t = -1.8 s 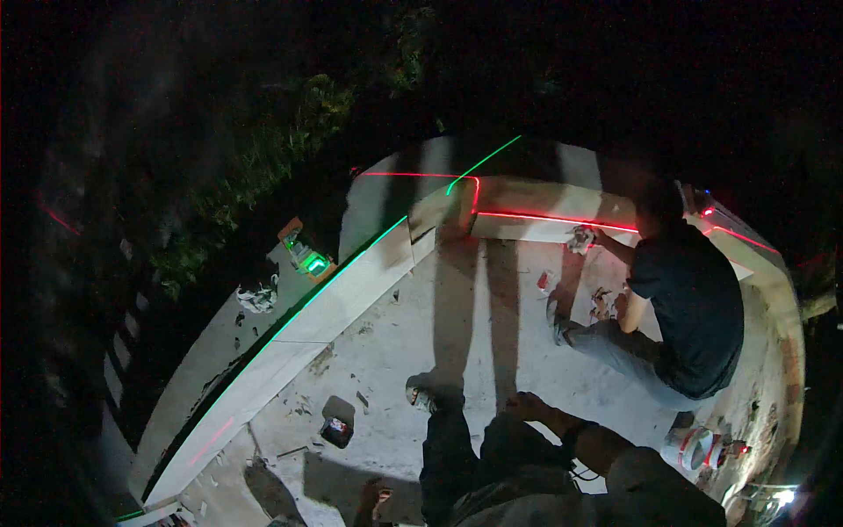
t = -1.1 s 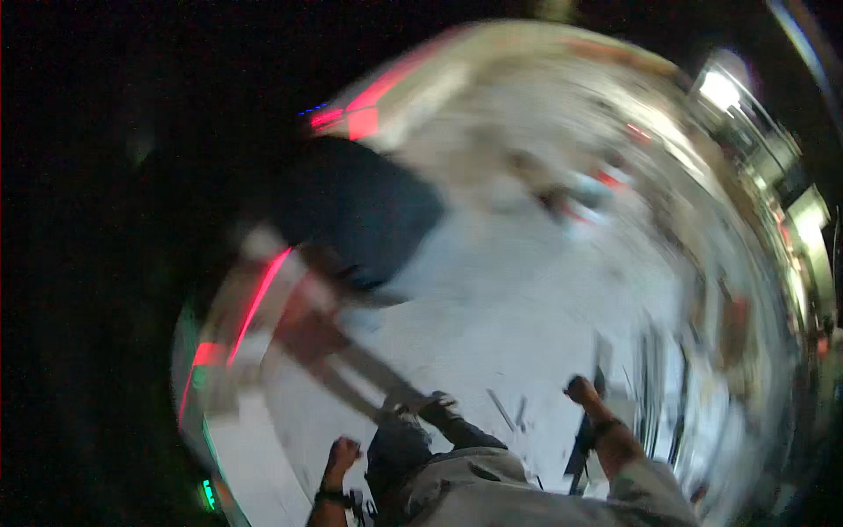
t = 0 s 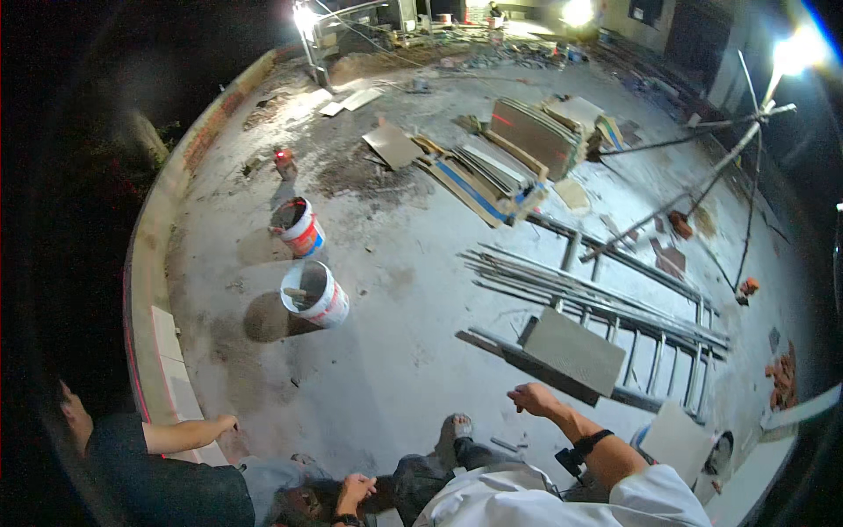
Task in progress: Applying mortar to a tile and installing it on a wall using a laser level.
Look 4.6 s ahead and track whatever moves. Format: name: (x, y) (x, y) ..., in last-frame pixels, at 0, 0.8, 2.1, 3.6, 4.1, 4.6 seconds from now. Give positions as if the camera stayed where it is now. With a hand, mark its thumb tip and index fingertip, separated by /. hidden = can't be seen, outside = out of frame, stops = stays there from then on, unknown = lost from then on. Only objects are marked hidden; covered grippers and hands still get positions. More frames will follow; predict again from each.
left hand: (369, 484)/(367, 489) (322, 284)/(317, 295) (285, 148)/(283, 149) (308, 70)/(307, 74) (332, 67)/(329, 70) (331, 110)/(325, 107)
right hand: (504, 402)/(511, 405) (485, 306)/(491, 313) (372, 141)/(375, 144) (339, 60)/(339, 62) (367, 58)/(368, 60) (368, 97)/(369, 99)

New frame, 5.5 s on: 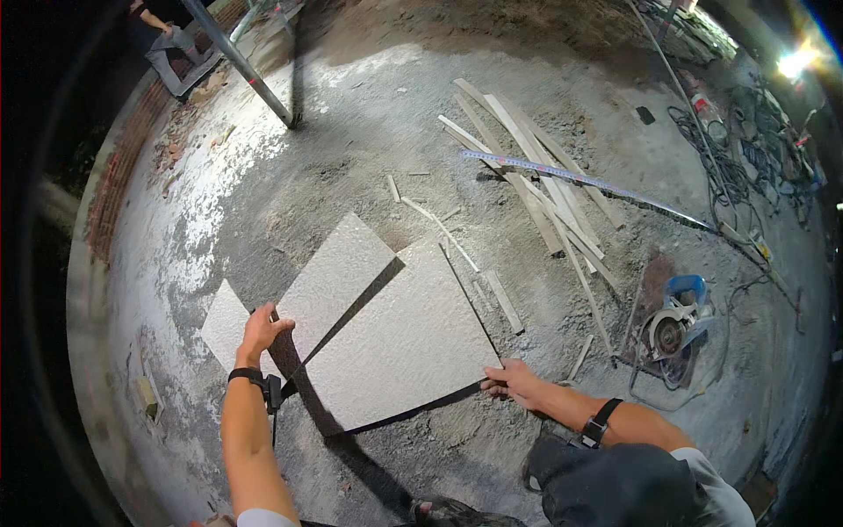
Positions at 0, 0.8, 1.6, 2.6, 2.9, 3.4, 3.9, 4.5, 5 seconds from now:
L-shaped notched white tile: (300, 300) (318, 359) (367, 337) (365, 358) (360, 350) (361, 346) stops
rectangular white tile: (399, 340) (410, 334) (437, 328) stops
measuring tape strip: (593, 182) (593, 182) (593, 179) (561, 202) (559, 216) (545, 213) (541, 214) (535, 214) (534, 214)
left hand: (290, 326)/(273, 318) (293, 338)/(293, 354) (365, 348)/(354, 367) (353, 334)/(316, 306) (411, 337)/(352, 320) (409, 342)/(355, 330) (402, 344)/(351, 329) stops
right hand: (486, 370)/(485, 372) (483, 372)/(487, 384) (590, 181)/(594, 176) (560, 202)/(551, 202) (561, 220)/(553, 219) (550, 216)/(538, 213) (547, 217)/(531, 215) stops

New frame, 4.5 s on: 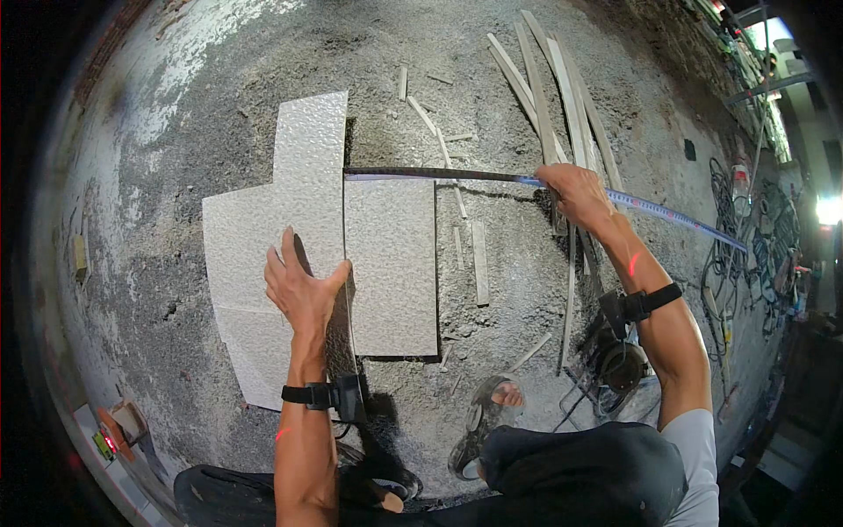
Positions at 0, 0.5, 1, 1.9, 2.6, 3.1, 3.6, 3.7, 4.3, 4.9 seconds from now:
measuring tape strip: (556, 184) (554, 183) (555, 183) (579, 349) (583, 354) (583, 352) (583, 351) (583, 352) (583, 348) (531, 340)
left hand: (341, 269)/(288, 231) (342, 271)/(292, 235) (342, 270)/(295, 235) (236, 335)/(215, 331) (246, 344)/(233, 343) (244, 346)/(230, 347) (245, 347)/(230, 350) (244, 347)/(230, 351) (248, 351)/(234, 351) (250, 351)/(233, 346)
right hand: (563, 189)/(550, 181) (562, 190)/(548, 181) (560, 189)/(547, 180) (553, 335)/(543, 327) (547, 339)/(532, 327) (548, 341)/(534, 325) (548, 340)/(536, 329) (548, 339)/(536, 329) (548, 336)/(538, 325) (465, 332)/(466, 326)

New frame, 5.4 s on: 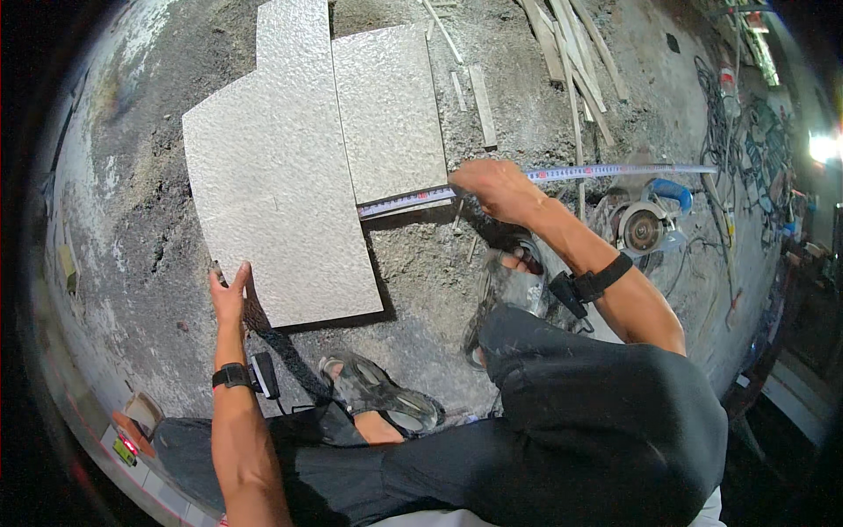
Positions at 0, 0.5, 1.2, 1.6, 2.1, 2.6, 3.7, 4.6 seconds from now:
measuring tape strip: (540, 175) (534, 179) (535, 166) (531, 156) stops
left hand: (245, 265)/(224, 267) (247, 264)/(226, 264) (245, 261)/(229, 270) (239, 251)/(223, 265) stops
right hand: (479, 198)/(462, 185) (475, 197)/(461, 188) (482, 172)/(463, 162) (477, 169)/(455, 157) (478, 168)/(455, 157) (478, 169)/(454, 157) (471, 169)/(457, 162) (467, 174)/(458, 163)

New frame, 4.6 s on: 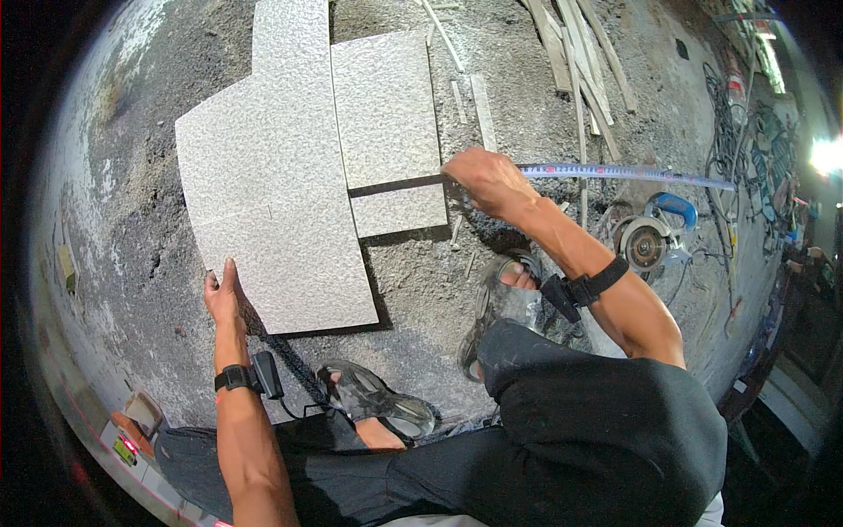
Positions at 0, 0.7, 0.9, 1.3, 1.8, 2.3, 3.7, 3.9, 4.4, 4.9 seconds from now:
measuring tape strip: (539, 170) (538, 171) (538, 171) (545, 154) (541, 37) (534, 32) stops
right hand: (466, 188)/(457, 177) (467, 187)/(456, 177) (466, 186)/(457, 177) (479, 164)/(462, 156) (469, 35)/(450, 28) (450, 32)/(435, 26) stops

